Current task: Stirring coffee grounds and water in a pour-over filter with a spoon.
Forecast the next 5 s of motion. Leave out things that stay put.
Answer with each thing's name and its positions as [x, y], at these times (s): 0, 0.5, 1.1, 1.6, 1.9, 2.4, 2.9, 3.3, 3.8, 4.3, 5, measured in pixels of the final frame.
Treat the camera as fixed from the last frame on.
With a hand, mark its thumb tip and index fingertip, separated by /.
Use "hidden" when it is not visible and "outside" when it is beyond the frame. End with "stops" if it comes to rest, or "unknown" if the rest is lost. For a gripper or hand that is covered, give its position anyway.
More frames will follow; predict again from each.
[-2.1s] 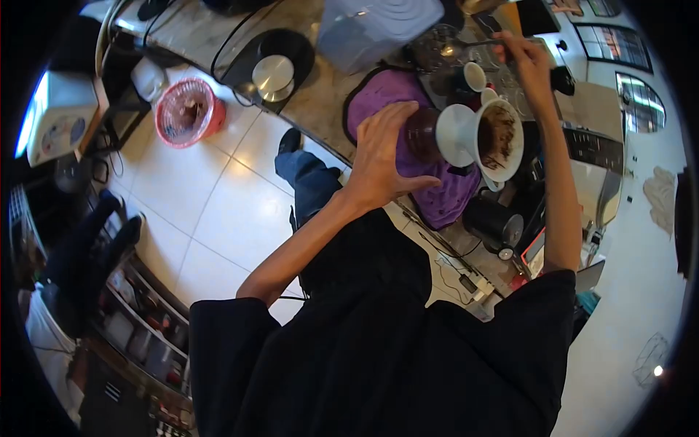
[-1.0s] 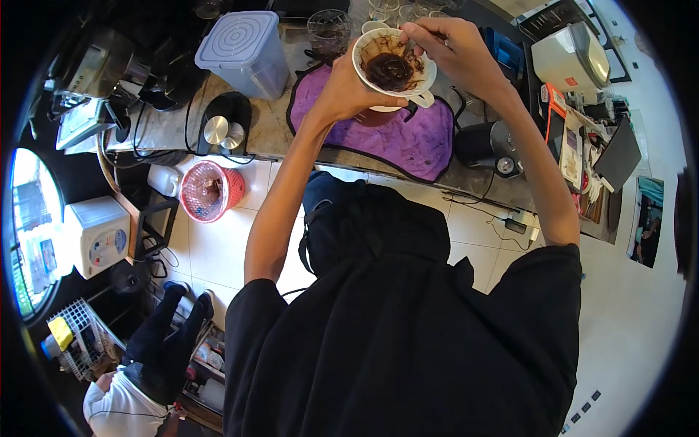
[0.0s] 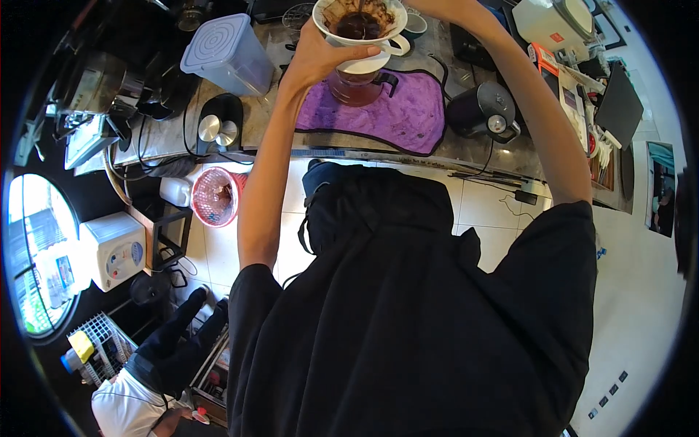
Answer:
white pour-over dripper with coffee filter: [360, 22] [357, 22] [360, 38] [360, 43] [360, 45] [363, 52] [367, 56] [374, 62] [375, 61] [370, 53] [358, 45]
metal spoon: [360, 9] [368, 9] [381, 27] [387, 37] [392, 35] [392, 42] [376, 32] [383, 34] [375, 37] [385, 36] [373, 26]
left hand: [383, 50]/[365, 0] [379, 50]/[357, 1] [379, 74]/[360, 23] [381, 80]/[361, 31] [380, 78]/[362, 37] [374, 86]/[362, 53] [378, 86]/[370, 57] [381, 94]/[373, 62] [383, 93]/[376, 58] [385, 85]/[375, 50] [375, 80]/[366, 41]
right hand: outside outside [388, 0]/[385, 13] [394, 19]/[390, 33] [412, 18]/[399, 27] [412, 34]/[402, 41] [375, 31]/[382, 37] [389, 33]/[396, 39] [386, 32]/[390, 39] [393, 29]/[401, 38] [371, 10]/[383, 22]

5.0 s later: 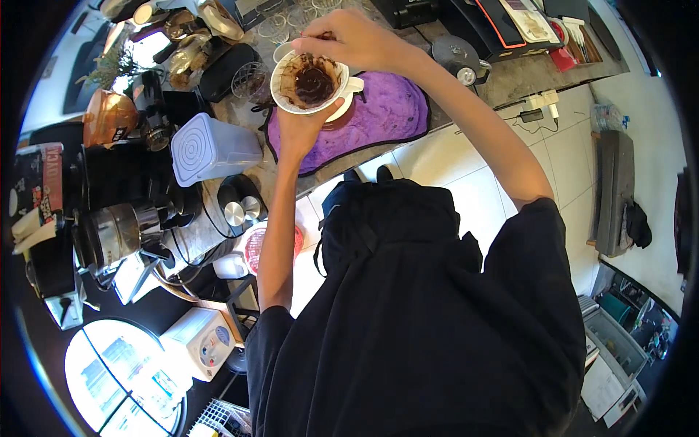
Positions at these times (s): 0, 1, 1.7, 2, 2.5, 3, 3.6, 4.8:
metal spoon: [309, 60] [305, 67] [335, 57] [337, 66] [338, 59] [334, 59] [330, 62] [325, 56]
right hand: [297, 49]/[315, 49] [293, 56]/[303, 55] [351, 25]/[344, 38] [345, 43]/[343, 53] [353, 33]/[347, 45] [347, 33]/[341, 44] [336, 35]/[333, 45] [323, 35]/[324, 42]

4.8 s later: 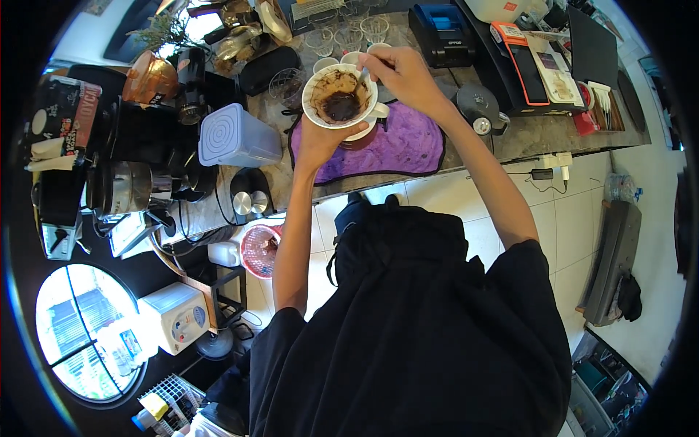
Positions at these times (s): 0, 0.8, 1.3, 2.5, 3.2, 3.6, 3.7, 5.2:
white pour-over dripper with coffee filter: [340, 97] [341, 96] [338, 93] [338, 95] [339, 95] [338, 95] [338, 94] [344, 117]
metal spoon: [359, 80] [364, 77] [357, 73] [358, 79] [365, 82] [361, 78] [361, 83] [370, 102]
left hand: [368, 124]/[345, 87] [367, 124]/[346, 83] [365, 122]/[343, 83] [366, 121]/[344, 85] [367, 121]/[345, 83] [366, 120]/[344, 82] [367, 121]/[345, 83] [360, 138]/[333, 107]
right hand: [362, 61]/[362, 67] [365, 56]/[361, 68] [363, 51]/[360, 60] [363, 56]/[362, 63] [369, 61]/[366, 72] [372, 53]/[365, 60] [368, 63]/[366, 74] [380, 105]/[378, 106]

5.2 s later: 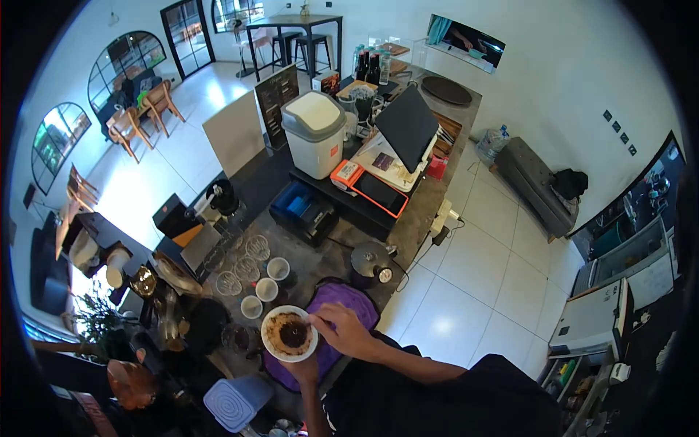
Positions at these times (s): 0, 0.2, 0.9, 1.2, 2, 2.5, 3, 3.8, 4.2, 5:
white pour-over dripper with coffee filter: [289, 333] [288, 334] [297, 328] [298, 324] [305, 325] [296, 323] [299, 325] [281, 326] [275, 324] [282, 326]
metal spoon: [305, 322] [302, 324] [309, 323] [310, 318] [315, 315] [306, 315] [309, 315] [283, 309] [277, 303] [287, 306]
left hand: [311, 339]/[277, 332] [310, 339]/[276, 330] [318, 332]/[288, 324] [321, 328]/[292, 319] [325, 331]/[295, 322] [319, 332]/[291, 321] [321, 333]/[296, 323] [313, 344]/[269, 311] [307, 341]/[263, 305] [312, 344]/[271, 309]
right hand: [313, 320]/[311, 319] [308, 321]/[306, 321] [312, 317]/[314, 314] [318, 306]/[316, 309] [317, 301]/[318, 307] [310, 299]/[309, 305] [314, 296]/[312, 305] [278, 293]/[285, 298] [271, 286]/[275, 293] [284, 273]/[285, 286]

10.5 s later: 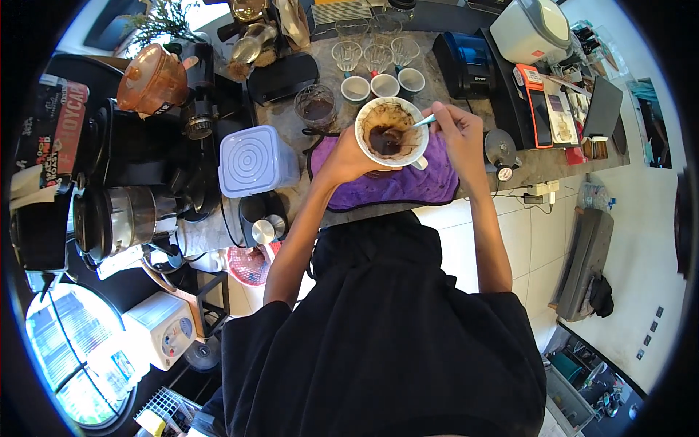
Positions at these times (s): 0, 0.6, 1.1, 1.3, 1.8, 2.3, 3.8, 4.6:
white pour-over dripper with coffee filter: [391, 132] [388, 133] [386, 133] [384, 132] [379, 131] stops
metal spoon: [417, 125] [412, 125] [415, 123] [411, 116] [402, 112] [398, 107] [387, 130] [399, 111]
right hand: [433, 107]/[422, 115] [437, 104]/[423, 113] [440, 103]/[426, 111] [432, 98]/[420, 105] [419, 87]/[409, 95] [411, 81]/[401, 90] [392, 121]/[395, 119] [419, 84]/[408, 95]

